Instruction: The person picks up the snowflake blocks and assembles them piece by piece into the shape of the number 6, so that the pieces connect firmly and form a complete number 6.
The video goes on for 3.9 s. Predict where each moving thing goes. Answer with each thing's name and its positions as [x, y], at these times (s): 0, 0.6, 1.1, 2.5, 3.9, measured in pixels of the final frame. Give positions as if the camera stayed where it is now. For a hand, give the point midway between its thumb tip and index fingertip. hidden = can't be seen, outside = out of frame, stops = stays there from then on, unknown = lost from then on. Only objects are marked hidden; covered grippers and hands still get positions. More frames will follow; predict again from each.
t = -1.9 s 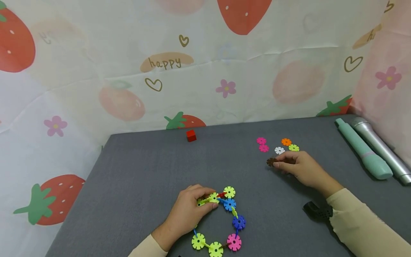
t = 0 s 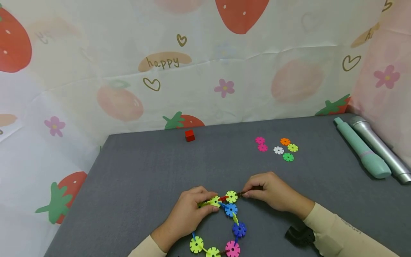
right hand: [237, 191] [238, 185] [251, 157] [297, 131] [285, 147]

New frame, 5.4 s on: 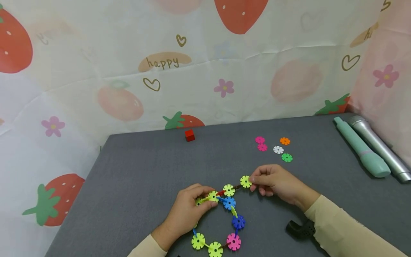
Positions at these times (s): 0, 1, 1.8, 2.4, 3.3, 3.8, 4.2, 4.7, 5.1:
multicolored snowflake block assembly: [218, 222] [218, 223] [216, 218] [228, 222] stops
brown snowflake block: [238, 186] [236, 187] [224, 183] [214, 189] stops
yellow-green snowflake block: [245, 181] [243, 183] [229, 178] [215, 182] stops
green snowflake block: [287, 158] [287, 158] [287, 158] [287, 158] [286, 156] [280, 154] [252, 167] [231, 174] [223, 178]
left hand: [214, 193] [215, 194] [209, 194] [209, 205] [211, 175] stops
right hand: [245, 178] [242, 180] [256, 159] [281, 132] [279, 153] [275, 154] [250, 167] [230, 172] [223, 175]

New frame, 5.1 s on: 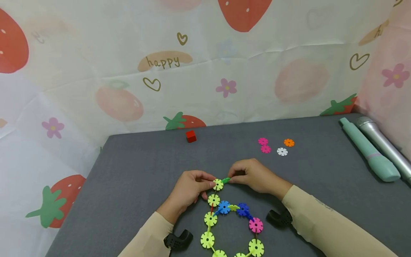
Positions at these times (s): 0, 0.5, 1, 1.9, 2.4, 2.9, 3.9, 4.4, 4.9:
orange snowflake block: [289, 143] [289, 143] [289, 143] [289, 143] [289, 143] [288, 142] [288, 143] [265, 145] [244, 158]
right hand: [225, 177] [221, 178] [220, 176] [263, 127] [289, 121] [283, 132] [281, 141] [261, 143] [242, 158]

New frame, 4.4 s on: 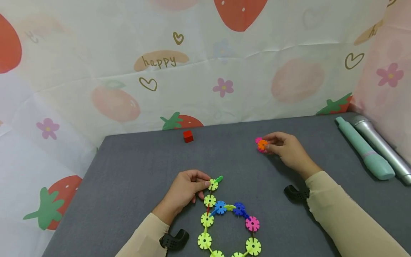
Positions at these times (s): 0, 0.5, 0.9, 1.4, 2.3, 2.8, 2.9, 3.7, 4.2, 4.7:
orange snowflake block: [262, 145] [241, 158] [228, 170] [225, 174] [221, 173] stops
right hand: [258, 143] [239, 158] [228, 168] [225, 171] [223, 168] [235, 151] [239, 146] [274, 125] [271, 141] [271, 147]

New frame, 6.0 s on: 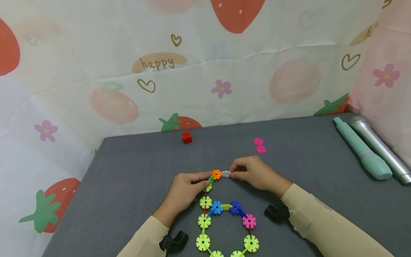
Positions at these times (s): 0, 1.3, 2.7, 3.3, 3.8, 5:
pink snowflake block: [261, 149] [261, 149] [261, 149] [261, 149] [260, 150] [241, 160]
left hand: [210, 174] [209, 175] [207, 175] [207, 175] [207, 175] [218, 170]
right hand: [226, 173] [223, 172] [242, 140] [260, 129] [256, 142] [239, 161]

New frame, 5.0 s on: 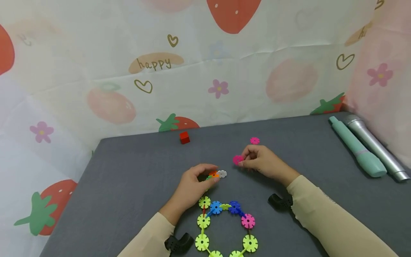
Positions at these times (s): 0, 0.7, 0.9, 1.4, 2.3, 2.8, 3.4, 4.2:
pink snowflake block: [238, 160] [230, 171] [228, 172] [225, 172] stops
pink snowflake block: [255, 141] [255, 141] [255, 141] [255, 141] [255, 141] [255, 141] [254, 142] [240, 158]
right hand: [236, 161] [228, 168] [227, 168] [224, 168] [237, 143] [249, 133] [250, 141] [239, 157]

